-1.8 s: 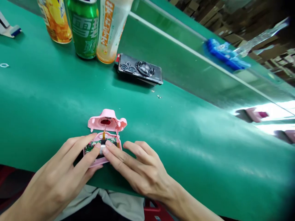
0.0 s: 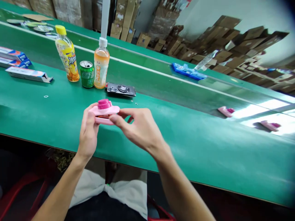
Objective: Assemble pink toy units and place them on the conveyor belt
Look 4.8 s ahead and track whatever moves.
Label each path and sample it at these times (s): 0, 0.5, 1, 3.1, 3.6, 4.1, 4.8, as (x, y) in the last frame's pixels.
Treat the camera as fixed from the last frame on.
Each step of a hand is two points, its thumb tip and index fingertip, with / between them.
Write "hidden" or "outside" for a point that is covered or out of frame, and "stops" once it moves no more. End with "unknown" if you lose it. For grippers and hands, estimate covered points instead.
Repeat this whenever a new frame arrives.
pink toy camera: (105, 113) (107, 109) (115, 113) (177, 91) stops
left hand: (89, 108)/(99, 102) (94, 106)/(98, 102) (103, 106)/(106, 105) unknown
right hand: (106, 109)/(112, 117) (115, 112)/(109, 113) (122, 120)/(120, 116) (142, 98)/(126, 96) unknown

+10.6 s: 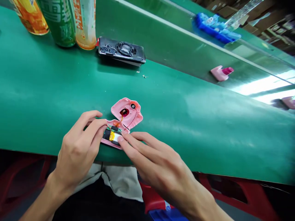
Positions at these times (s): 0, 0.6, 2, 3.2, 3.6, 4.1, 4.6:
pink toy camera: (119, 125) (120, 122) (121, 122) (100, 90) (93, 91) (90, 101) (104, 121)
small silver battery: (115, 138) (114, 131) (122, 133) hidden hidden hidden hidden
left hand: (102, 125)/(108, 123) (107, 132)/(112, 128) (109, 138)/(119, 130) unknown
right hand: (133, 150)/(117, 141) (124, 146)/(116, 133) (90, 64)/(118, 82) (114, 94)/(122, 97) (110, 100)/(104, 94) (106, 121)/(102, 109) (100, 135)/(102, 101)

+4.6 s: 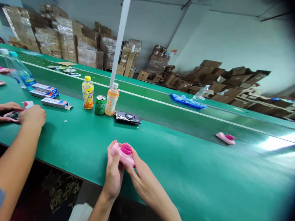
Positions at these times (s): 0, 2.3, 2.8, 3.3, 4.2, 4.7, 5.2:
pink toy camera: (124, 153) (181, 126) stops
small silver battery: hidden hidden (45, 125) (45, 125) (105, 161) (108, 156) (108, 155)
right hand: (122, 160)/(121, 144) (122, 176)/(114, 164) (117, 169)/(110, 157) (92, 134)/(93, 133) (136, 165)/(137, 154) (112, 159)/(110, 154) (110, 164)/(105, 159)

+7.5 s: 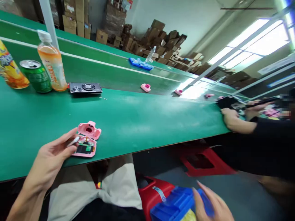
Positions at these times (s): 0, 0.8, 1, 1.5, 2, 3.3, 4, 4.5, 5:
pink toy camera: (86, 141) (86, 141) (90, 137) (91, 141) (92, 142) (93, 146) (68, 134) (59, 121) (62, 120)
small silver battery: (74, 142) (90, 142) (91, 147) (93, 147) (91, 148) (93, 151) hidden hidden hidden
left hand: (78, 142)/(73, 128) (89, 150)/(85, 128) (80, 145)/(87, 137) (80, 146)/(87, 140) (82, 145)/(88, 141) (86, 157)/(86, 152) (45, 135)/(55, 119) (34, 121)/(54, 110) (39, 120)/(57, 112)

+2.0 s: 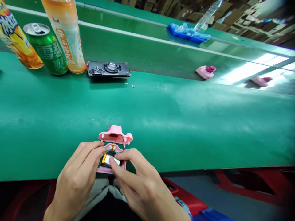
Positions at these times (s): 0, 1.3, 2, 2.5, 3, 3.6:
pink toy camera: (113, 151) (114, 156) (77, 156) (64, 128) (69, 125) (82, 129)
left hand: (100, 154)/(108, 149) (104, 170)/(105, 162) (37, 156)/(60, 120) (9, 134)/(56, 107) (21, 130)/(60, 111) (52, 122)/(71, 107)
right hand: (120, 168)/(107, 163) (100, 136)/(120, 137) (79, 166)/(53, 158) (74, 149)/(101, 129) (76, 137)/(79, 123) (90, 157)/(88, 139)

